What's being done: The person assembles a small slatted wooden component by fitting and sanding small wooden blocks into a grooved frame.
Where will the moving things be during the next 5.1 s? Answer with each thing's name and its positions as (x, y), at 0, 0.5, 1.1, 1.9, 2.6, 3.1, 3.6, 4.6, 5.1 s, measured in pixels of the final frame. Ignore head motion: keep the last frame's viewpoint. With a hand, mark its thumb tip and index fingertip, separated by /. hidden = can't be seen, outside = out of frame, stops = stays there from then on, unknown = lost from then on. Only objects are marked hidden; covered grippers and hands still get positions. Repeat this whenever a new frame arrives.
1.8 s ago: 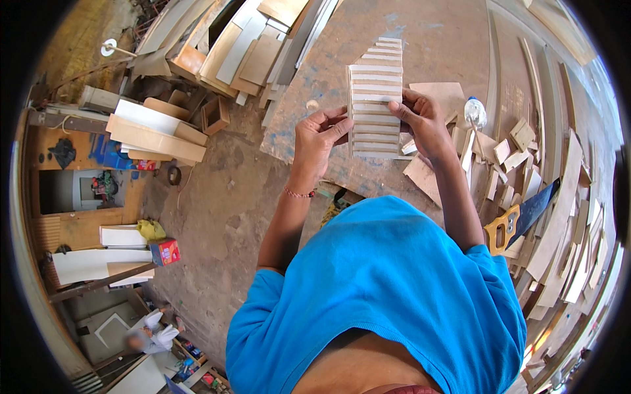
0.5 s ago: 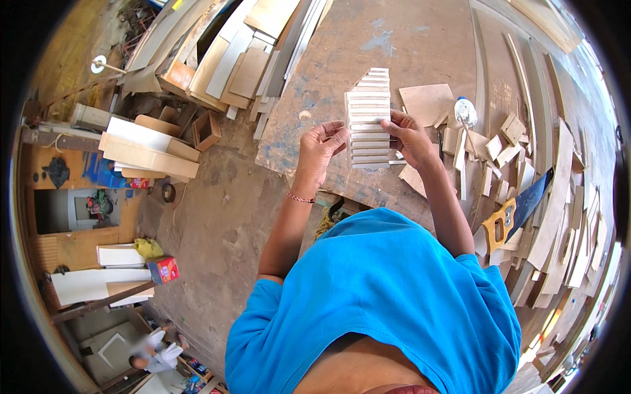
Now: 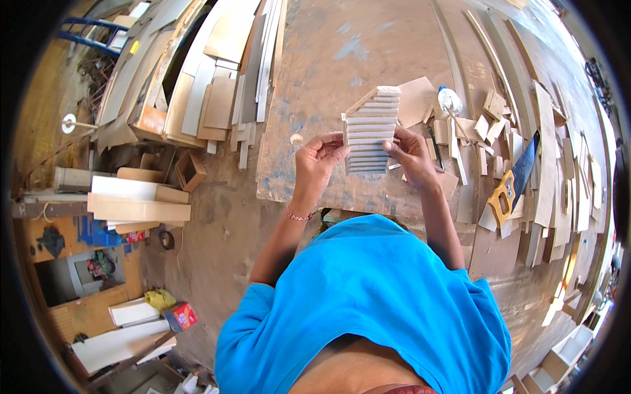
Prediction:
slatted wooden panel: (372, 130) (366, 128) (367, 129) (375, 143) stops
thin white wooden strip: (345, 143) (346, 138) (336, 132) (337, 131) (347, 160) (340, 155) (318, 168) (318, 161) (313, 166)
flat wooden sanding block: (444, 183) (444, 183) (444, 183) (444, 183) (444, 183) (423, 173) (391, 152) (399, 166) (396, 163)
left hand: (347, 149)/(343, 136) (346, 139)/(346, 129) (336, 127)/(338, 127) (330, 134)/(332, 126) (376, 157)/(375, 146) (375, 156)/(372, 145) (356, 163)/(358, 162) (352, 164)/(355, 163) (349, 167)/(354, 162)
right hand: (383, 145)/(375, 130) (381, 139)/(378, 128) (378, 125)/(373, 128) (367, 127)/(364, 134) (393, 145)/(395, 146) (422, 186)/(421, 159) (372, 148)/(375, 133) (372, 147)/(374, 134) (365, 147)/(368, 135)

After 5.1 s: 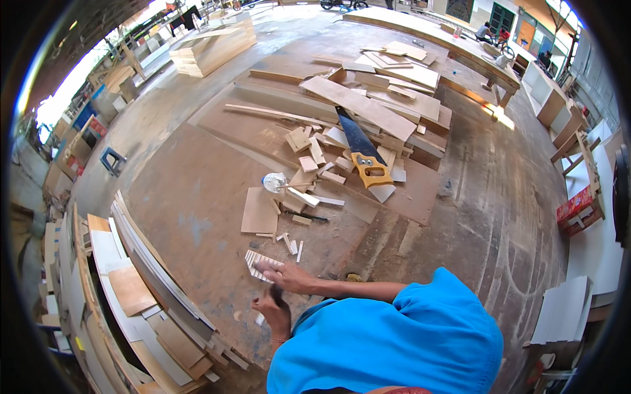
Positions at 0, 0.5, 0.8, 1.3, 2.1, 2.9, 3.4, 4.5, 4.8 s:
thin white wooden strip: (261, 317) (247, 321) (247, 322) (252, 321) (258, 319) (255, 321) (247, 321) (256, 319) (255, 319)
flat wooden sanding block: (271, 270) (270, 287) (269, 287) (268, 280) (267, 271) (263, 277) (266, 284) (260, 271) (263, 274)
left hand: (277, 293)/(276, 287) (261, 294)/(258, 289) (265, 296)/(264, 291) (268, 297)/(268, 291) (274, 293)/(274, 287) (269, 298)/(269, 290) (262, 298)/(263, 290) (271, 295)/(269, 286) (268, 296)/(268, 287)
right hand: (265, 275)/(260, 266) (265, 289)/(261, 281) (266, 290)/(259, 280) (262, 284)/(258, 274) (262, 275)/(256, 266) (260, 281)/(253, 274) (262, 287)/(257, 277) (258, 277)/(253, 265) (260, 276)/(252, 266)

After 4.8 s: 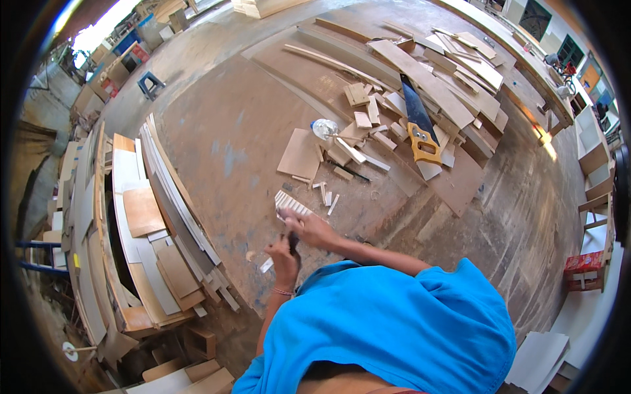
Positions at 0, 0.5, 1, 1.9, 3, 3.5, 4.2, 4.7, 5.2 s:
flat wooden sanding block: (295, 219) (294, 219) (297, 219) (303, 229) (294, 216) (295, 211) (298, 212) (300, 227) (300, 214)
left hand: (289, 243)/(291, 234) (288, 244)/(289, 234) (293, 240)/(295, 229) (287, 233)/(289, 226) (283, 226)/(282, 223) (292, 229)/(290, 225) (293, 229)/(293, 228) (290, 229)/(288, 229) (297, 232)/(296, 232)
right hand: (289, 221)/(282, 209) (292, 224)/(289, 215) (293, 223)/(292, 211) (298, 227)/(298, 221) (290, 219)/(290, 208) (293, 215)/(292, 201) (294, 214)/(295, 204) (296, 225)/(297, 216) (298, 215)/(297, 208)

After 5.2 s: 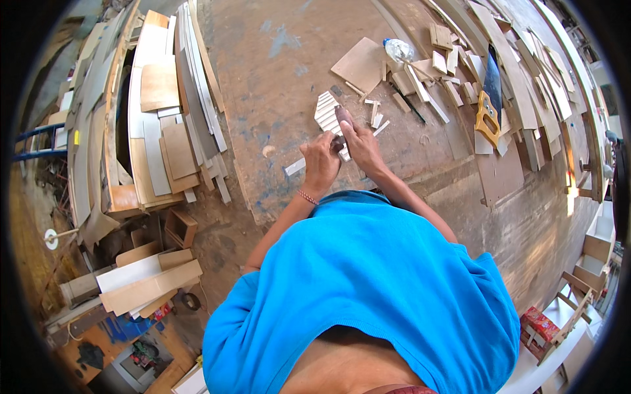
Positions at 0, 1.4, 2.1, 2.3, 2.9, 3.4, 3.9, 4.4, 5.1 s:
flat wooden sanding block: (346, 124) (348, 126) (343, 134) (344, 123) (344, 137) (346, 125) (344, 138) (345, 123) (345, 124)
right hand: (344, 124)/(344, 116) (345, 128)/(343, 127) (340, 132)/(342, 126) (340, 125)/(343, 118) (342, 132)/(342, 124) (344, 124)/(343, 121) (342, 134)/(340, 129) (344, 122)/(341, 118) (345, 125)/(344, 122)

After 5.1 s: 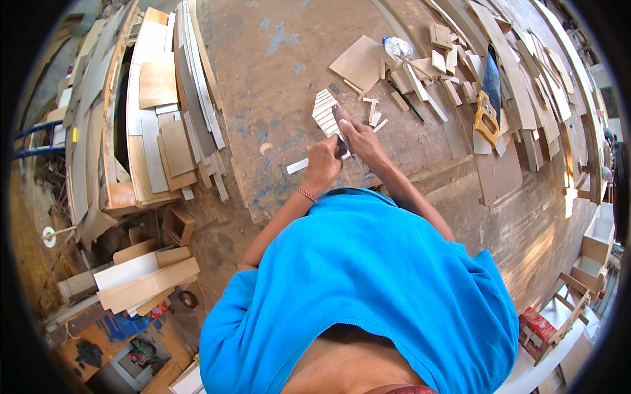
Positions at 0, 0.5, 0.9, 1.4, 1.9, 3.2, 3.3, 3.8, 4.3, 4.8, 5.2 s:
slatted wooden panel: (328, 114) (328, 114) (328, 114) (328, 114) (328, 114) (329, 120) (329, 119) (321, 119) (317, 96) (313, 76) (323, 83)
thin white wooden strip: (300, 164) (290, 161) (301, 163) (283, 151) (291, 144) (324, 142) (324, 141) (322, 138) (323, 119) stops
flat wooden sanding block: (343, 122) (340, 136) (342, 116) (385, 118) (394, 126) (394, 126) (394, 126) (394, 126) (394, 126) hidden hidden
left hand: (337, 149)/(334, 147) (326, 143)/(327, 138) (335, 149)/(335, 144) (325, 125)/(319, 120) (331, 136)/(332, 128) (325, 144)/(324, 144) (326, 143)/(324, 144) (323, 139)/(321, 142) (325, 127)/(318, 120) (325, 133)/(320, 114) (328, 138)/(322, 119)
right hand: (343, 123)/(342, 120) (339, 130)/(336, 126) (342, 118)/(340, 113) (376, 119)/(393, 106) (341, 127)/(339, 125) (354, 135)/(356, 124) (354, 135)/(355, 124) (355, 131)/(355, 124) (357, 119)/(355, 112) (371, 121)/(369, 105) (373, 125)/(373, 110)

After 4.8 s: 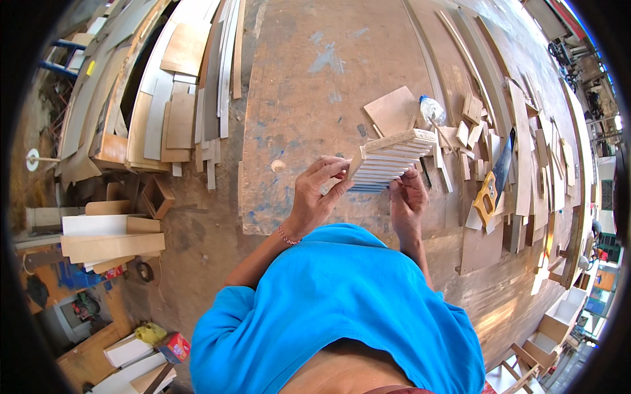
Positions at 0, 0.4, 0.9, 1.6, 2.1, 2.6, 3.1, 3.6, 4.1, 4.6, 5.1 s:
slatted wooden panel: (389, 161) (397, 175) (406, 175) (424, 198) (406, 170) (397, 176) (402, 179) (396, 177) (357, 163) (328, 154) (344, 207)
thin white wooden strip: (355, 165) (356, 171) (352, 170) (352, 180) (358, 156) (356, 143) (356, 144) (338, 129) hidden hidden hidden
left hand: (349, 182)/(351, 163) (351, 189)/(353, 170) (360, 196)/(349, 150) (356, 180)/(357, 165) (357, 141)/(356, 103) (348, 189)/(350, 155) (346, 192)/(352, 170) (341, 185)/(324, 141) (376, 179)/(324, 113) (359, 157)/(319, 109) (366, 201)/(344, 136)
right hand: (392, 182)/(395, 166) (393, 187)/(398, 174) (396, 192)/(403, 174) (393, 196)/(399, 178) (407, 177)/(406, 159) (406, 161)/(397, 150) (405, 160)/(397, 150) (397, 151)/(382, 147) (387, 151)/(370, 147) (382, 156)/(357, 160) (365, 236)/(385, 144)

